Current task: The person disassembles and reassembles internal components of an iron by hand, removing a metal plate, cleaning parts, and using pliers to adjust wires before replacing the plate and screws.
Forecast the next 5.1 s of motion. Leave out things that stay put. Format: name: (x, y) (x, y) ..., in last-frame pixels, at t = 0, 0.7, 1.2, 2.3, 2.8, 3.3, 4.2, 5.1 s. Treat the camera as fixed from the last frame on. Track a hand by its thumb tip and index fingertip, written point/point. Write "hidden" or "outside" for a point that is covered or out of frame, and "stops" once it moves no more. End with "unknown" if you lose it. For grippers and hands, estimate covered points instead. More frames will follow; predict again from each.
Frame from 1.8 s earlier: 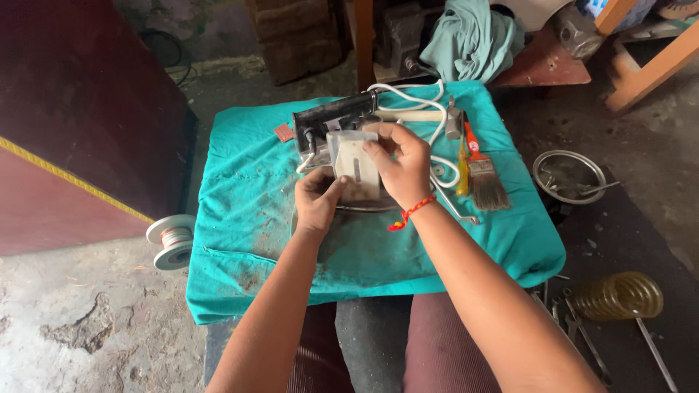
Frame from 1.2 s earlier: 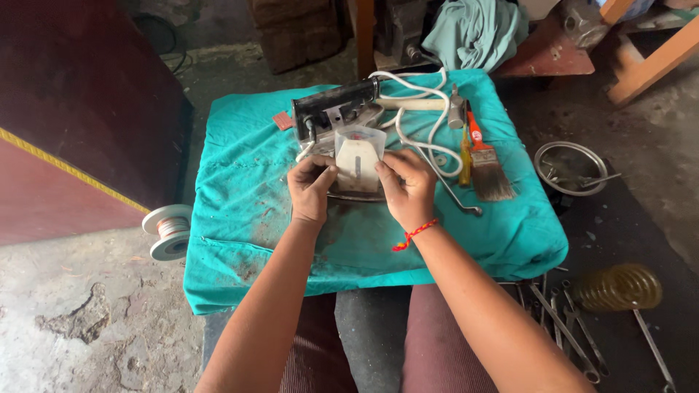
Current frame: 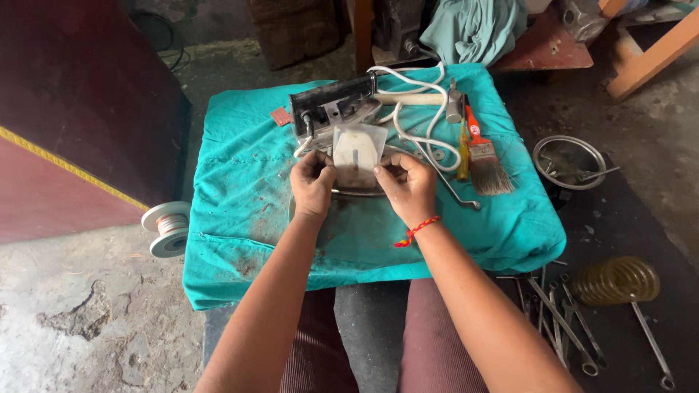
left hand: (330, 169)/(331, 169) (332, 178)/(330, 178) (330, 182)/(330, 179) (333, 183)/(331, 179) (335, 184)/(330, 182) (333, 185)/(333, 177) (329, 169)/(327, 168) (334, 175)/(330, 172)

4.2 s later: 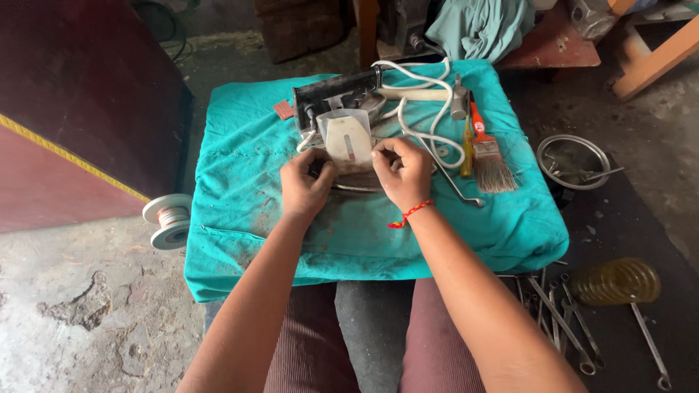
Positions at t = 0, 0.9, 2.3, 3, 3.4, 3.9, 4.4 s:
white slotted mica heating plate: (348, 146) (353, 150) (347, 165) (352, 161) (382, 145) (369, 143) (366, 147)
clear plastic packet: (346, 142) (352, 146) (347, 164) (352, 160) (381, 144) (368, 142) (365, 147)
left hand: (330, 162)/(328, 161) (335, 168)/(331, 164) (338, 182)/(340, 171) (335, 179)/(336, 166) (333, 174)/(334, 162) (329, 159)/(328, 169) (324, 158)/(326, 167)
right hand: (376, 152)/(378, 151) (375, 158)/(380, 159) (362, 158)/(362, 153) (369, 148)/(374, 142) (415, 110)/(412, 122) (413, 127)/(405, 128) (401, 138)/(400, 138)

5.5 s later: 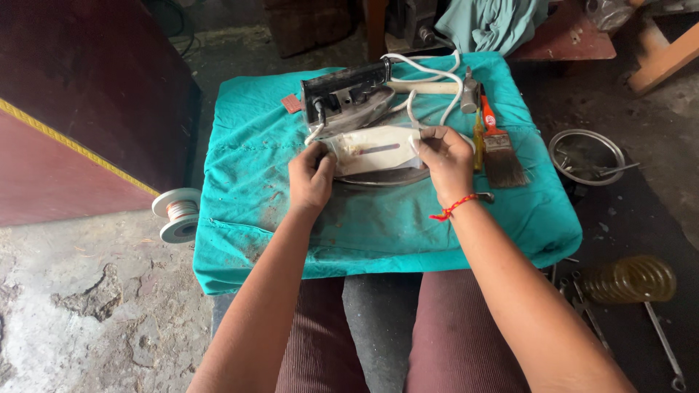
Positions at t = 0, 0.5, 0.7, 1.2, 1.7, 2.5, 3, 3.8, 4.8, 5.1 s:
white slotted mica heating plate: (376, 150) (374, 150) (372, 153) (375, 150) (404, 133) (385, 156) (387, 152) (386, 152) (382, 151) (377, 152)
clear plastic packet: (372, 151) (371, 151) (369, 153) (356, 148) (318, 135) (216, 146) (216, 146) hidden hidden hidden
left hand: (330, 156)/(330, 162) (332, 148)/(331, 155) (331, 150)/(329, 157) (317, 143)/(321, 148) (280, 141)/(287, 145) (350, 153)/(340, 152) (354, 159)/(348, 152) (348, 158)/(351, 152) (348, 171)/(346, 164) (341, 169)/(334, 142)
right hand: (416, 143)/(420, 138) (416, 148)/(426, 138) (406, 157)/(417, 142) (414, 150)/(418, 146) (448, 132)/(443, 136) (426, 160)/(428, 148) (434, 153)/(428, 135) (424, 153)/(435, 127) (421, 159)/(428, 154) (418, 159)/(414, 152)

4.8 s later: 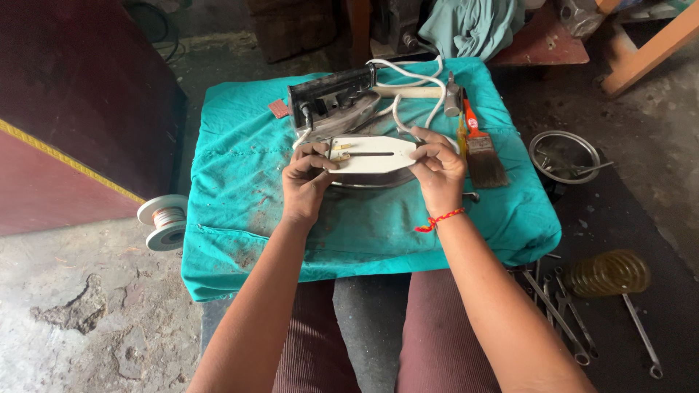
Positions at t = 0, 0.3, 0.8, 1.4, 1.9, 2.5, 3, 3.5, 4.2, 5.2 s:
white slotted mica heating plate: (370, 155) (365, 156) (364, 157) (363, 157) (362, 160) (368, 156) (367, 159) (388, 143) (395, 149) (399, 144)
iron cover with black handle: (333, 104) (333, 104) (333, 104) (333, 104) (333, 104) (333, 104) (333, 104) (333, 104) (294, 64) (296, 148)
left hand: (337, 175)/(334, 168) (330, 173)/(322, 147) (348, 162)/(326, 146) (334, 159)/(325, 147) (318, 154)/(324, 150) (325, 158)/(327, 145) (319, 153)/(325, 152) (328, 117)/(319, 97) (267, 57)/(268, 46) (272, 138)/(276, 125)
right hand: (408, 163)/(414, 157) (405, 163)/(401, 155) (401, 164)/(397, 151) (400, 163)/(397, 147) (396, 168)/(393, 148) (401, 165)/(400, 142) (399, 167)/(397, 144) (425, 151)/(425, 137) (438, 152)/(434, 137) (431, 148)/(441, 133)

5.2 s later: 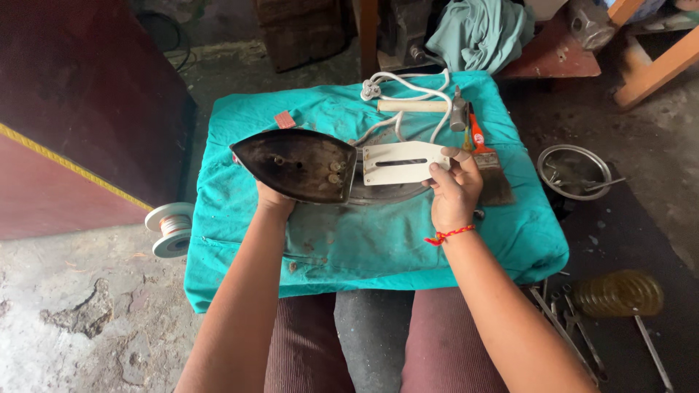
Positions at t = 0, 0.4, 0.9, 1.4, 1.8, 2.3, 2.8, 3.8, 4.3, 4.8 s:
white slotted mica heating plate: (402, 163) (390, 160) (389, 176) stops
left hand: (276, 153)/(280, 140) (270, 151)/(276, 138) (258, 156)/(278, 143) (269, 156)/(279, 147) (283, 159)/(275, 149) (283, 158)/(276, 149) (282, 158)/(276, 148) (281, 156)/(274, 146) (278, 156)/(273, 145) (273, 156)/(267, 143)
right hand: (435, 167)/(444, 151) (416, 167)/(429, 157) (416, 172)/(422, 161) (349, 175)/(354, 169) (337, 168)/(348, 164) (342, 167)/(355, 169) (341, 167)/(358, 170) (338, 168)/(341, 165) (375, 172)/(373, 164) (408, 181)/(405, 174)

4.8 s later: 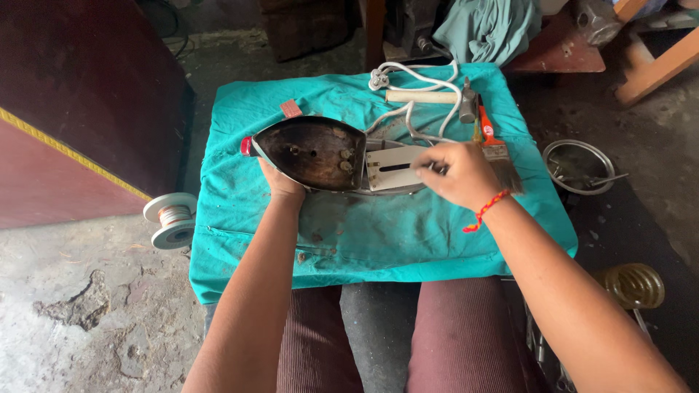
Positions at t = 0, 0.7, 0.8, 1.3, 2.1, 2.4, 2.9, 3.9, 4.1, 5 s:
left hand: (278, 144)/(272, 131) (284, 144)/(277, 131) (284, 143)/(277, 132) (281, 143)/(275, 131) (281, 144)/(276, 134) (283, 143)/(278, 133) (283, 143)/(277, 132) (267, 142)/(281, 131) stops
right hand: (419, 172)/(416, 164) (352, 168)/(356, 159) (361, 166)/(355, 157) (349, 171)/(358, 161) (346, 167)/(357, 157) (346, 167)/(363, 168) (356, 171)/(361, 160) (357, 190)/(362, 187) (348, 199)/(354, 187) (431, 201)/(433, 197)

